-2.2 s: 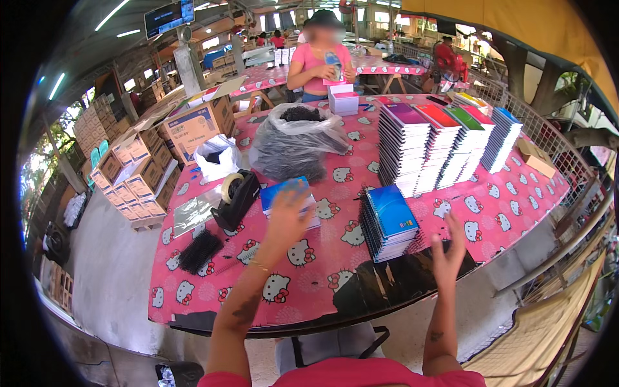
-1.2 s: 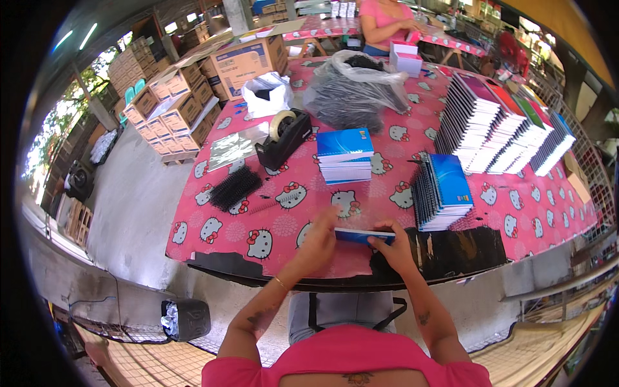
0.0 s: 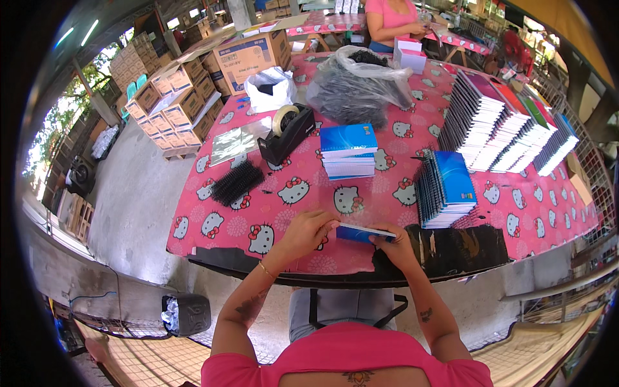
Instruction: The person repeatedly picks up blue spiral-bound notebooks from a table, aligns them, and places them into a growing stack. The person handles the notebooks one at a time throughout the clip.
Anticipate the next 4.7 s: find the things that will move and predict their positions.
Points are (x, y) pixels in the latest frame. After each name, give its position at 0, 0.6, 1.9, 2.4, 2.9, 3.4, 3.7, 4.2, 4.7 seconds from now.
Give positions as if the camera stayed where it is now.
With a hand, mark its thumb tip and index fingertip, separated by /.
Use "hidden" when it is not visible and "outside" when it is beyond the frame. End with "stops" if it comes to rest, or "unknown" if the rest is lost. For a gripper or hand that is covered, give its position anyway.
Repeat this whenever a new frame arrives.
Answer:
blue notebook: (364, 234) (360, 242) (365, 237) (363, 241) (373, 241) (360, 229) (370, 233) (367, 233) (353, 227)
left hand: (336, 229)/(337, 218) (344, 228)/(341, 216) (358, 235)/(343, 197) (364, 233)/(349, 192) (380, 240)/(365, 198) (384, 265)/(376, 225) (373, 243)/(372, 219) (375, 242)/(367, 203) (377, 266)/(371, 231)

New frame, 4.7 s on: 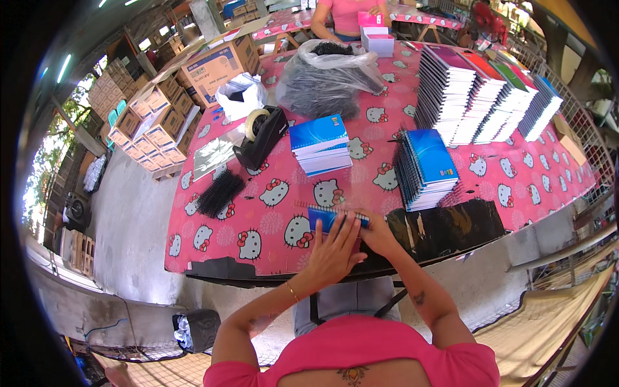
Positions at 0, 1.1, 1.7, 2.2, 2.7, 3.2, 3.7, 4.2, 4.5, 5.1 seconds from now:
blue notebook: (337, 220) (357, 238) (449, 147) (434, 150) (434, 155) stops
blue notebook: (318, 132) (318, 132) (318, 132) (318, 132) (317, 130) (350, 216) (345, 215) (343, 218) (342, 220) (344, 225)
left hand: (366, 256)/(356, 221) (355, 234)/(356, 223) (442, 127)/(445, 109) (424, 140)/(421, 133) (318, 147)/(320, 136) (257, 187)/(254, 172) (258, 206)/(258, 195) (304, 220)/(302, 212) (303, 220)/(303, 212) (320, 220)/(316, 199)
right hand: (350, 226)/(345, 212) (369, 232)/(371, 226) (456, 145)/(459, 125) (433, 160)/(440, 142) (382, 191)/(390, 165) (361, 222)/(365, 204) (355, 220)/(353, 209) (353, 223)/(348, 211) (353, 223)/(348, 212) (355, 225)/(351, 216)

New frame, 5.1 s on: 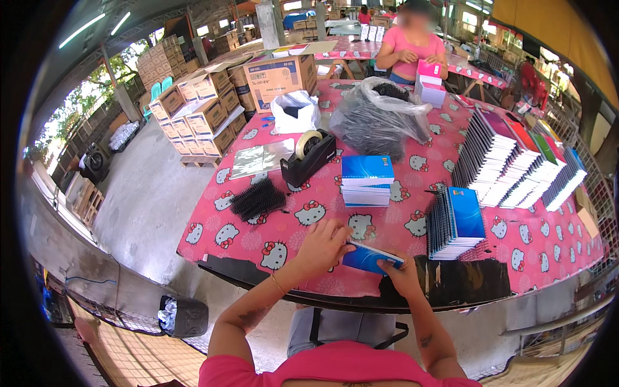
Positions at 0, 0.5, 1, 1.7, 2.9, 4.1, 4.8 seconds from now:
blue notebook: (371, 259) (375, 260) (380, 255) (386, 259) (367, 257) (454, 203) (467, 211)
left hand: (350, 250)/(350, 230) (350, 253)/(351, 232) (370, 276)/(361, 240) (385, 249)/(377, 205) (388, 298)/(387, 265) (424, 221)/(436, 210) (367, 186)/(370, 175)
right hand: (380, 262)/(378, 252) (382, 264)/(381, 254) (382, 258)/(382, 248) (383, 261)/(383, 249) (376, 266)/(373, 257) (460, 242)/(485, 225) (491, 264)/(506, 246)

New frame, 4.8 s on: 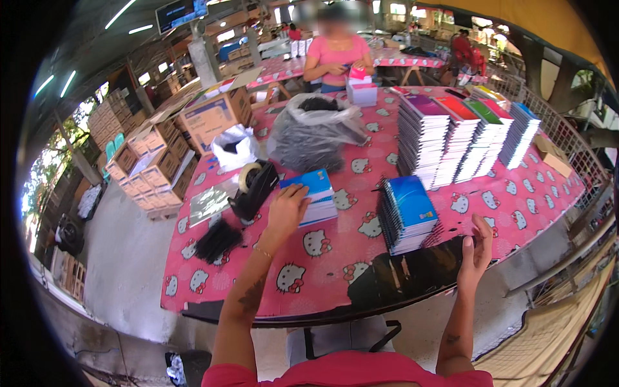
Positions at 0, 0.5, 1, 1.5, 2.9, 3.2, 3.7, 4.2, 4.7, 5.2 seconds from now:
blue notebook: (306, 185) (344, 266) (337, 264) (338, 264) (348, 265) (345, 267) (344, 276) (337, 263) (332, 267) (330, 269)
left hand: (311, 198)/(311, 188) (283, 243)/(281, 232) (279, 259)/(280, 247) (302, 261)/(302, 253) (343, 278)/(330, 247) (345, 278)/(332, 248) (342, 270)/(336, 248) (350, 294)/(341, 262) (354, 298)/(344, 268) (353, 290)/(345, 264)
right hand: (451, 241)/(463, 219) (354, 267)/(359, 249) (346, 266)/(343, 257) (346, 266)/(342, 257) (352, 266)/(350, 255) (349, 266)/(347, 257) (344, 273)/(342, 261) (344, 268)/(342, 253) (345, 274)/(339, 263) (344, 277)/(337, 264)

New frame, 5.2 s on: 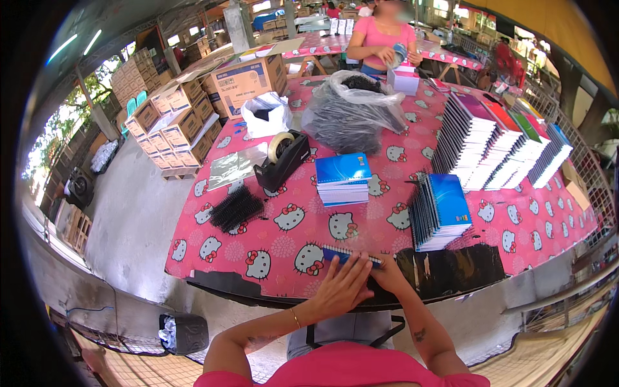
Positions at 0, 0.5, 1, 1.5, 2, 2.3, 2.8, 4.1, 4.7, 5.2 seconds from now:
blue notebook: (350, 258) (373, 262) (373, 262) (369, 257) (401, 207) (389, 222) (373, 263) (453, 194) stops
blue notebook: (342, 167) (342, 167) (342, 167) (342, 167) (342, 167) (342, 167) (342, 167) (342, 167) (358, 221) (360, 260)
left hand: (372, 284)/(369, 256) (369, 261)/(370, 251) (369, 259)/(366, 255) (368, 259)/(367, 250) (438, 203)/(446, 192) (378, 230)/(378, 212) (369, 270)/(371, 249) (436, 192)/(436, 182) (340, 225)/(347, 214) (247, 218)/(244, 208)
right hand: (363, 268)/(359, 254) (373, 265)/(375, 251) (381, 262)/(381, 253) (378, 253)/(385, 244) (429, 245)/(434, 217) (419, 275)/(416, 270) (383, 293)/(390, 274) (464, 193)/(461, 177) (391, 247)/(400, 227) (369, 263)/(369, 251)

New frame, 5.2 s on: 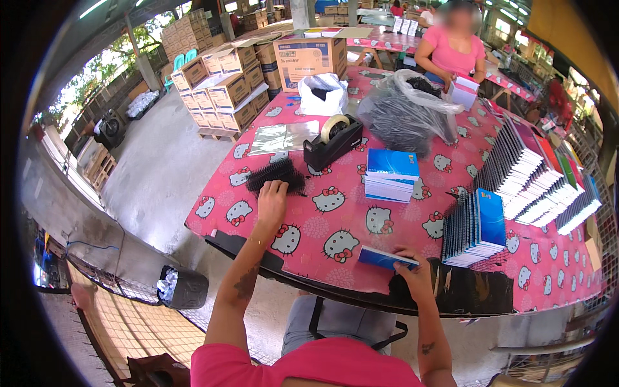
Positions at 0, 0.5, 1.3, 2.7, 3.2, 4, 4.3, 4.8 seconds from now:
left hand: (285, 191)/(284, 181) (288, 194)/(285, 184) (349, 246)/(354, 232) (378, 258)/(376, 236) (383, 277)/(381, 242) (396, 292)/(396, 251) (402, 292)/(403, 252) (400, 285)/(404, 256)

